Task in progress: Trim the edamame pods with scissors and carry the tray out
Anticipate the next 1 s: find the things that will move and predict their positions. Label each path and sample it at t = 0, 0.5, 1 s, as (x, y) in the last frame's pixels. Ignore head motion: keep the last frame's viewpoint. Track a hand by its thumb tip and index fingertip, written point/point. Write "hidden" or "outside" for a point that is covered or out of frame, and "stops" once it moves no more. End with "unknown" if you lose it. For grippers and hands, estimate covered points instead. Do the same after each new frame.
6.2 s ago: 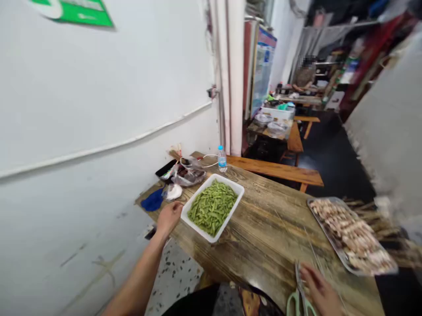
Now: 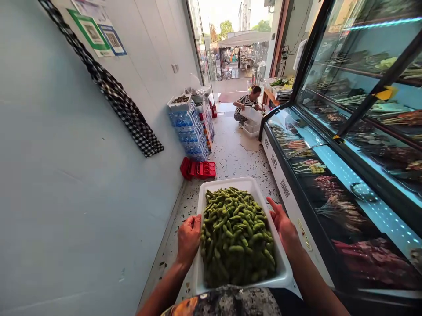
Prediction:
white tray of edamame pods: (237, 235) (225, 153) (236, 116)
left hand: (200, 215)/(202, 223) (208, 139)/(209, 146) (221, 108)/(222, 114)
right hand: (277, 204)/(267, 198) (250, 142)/(248, 144) (252, 111)/(251, 114)

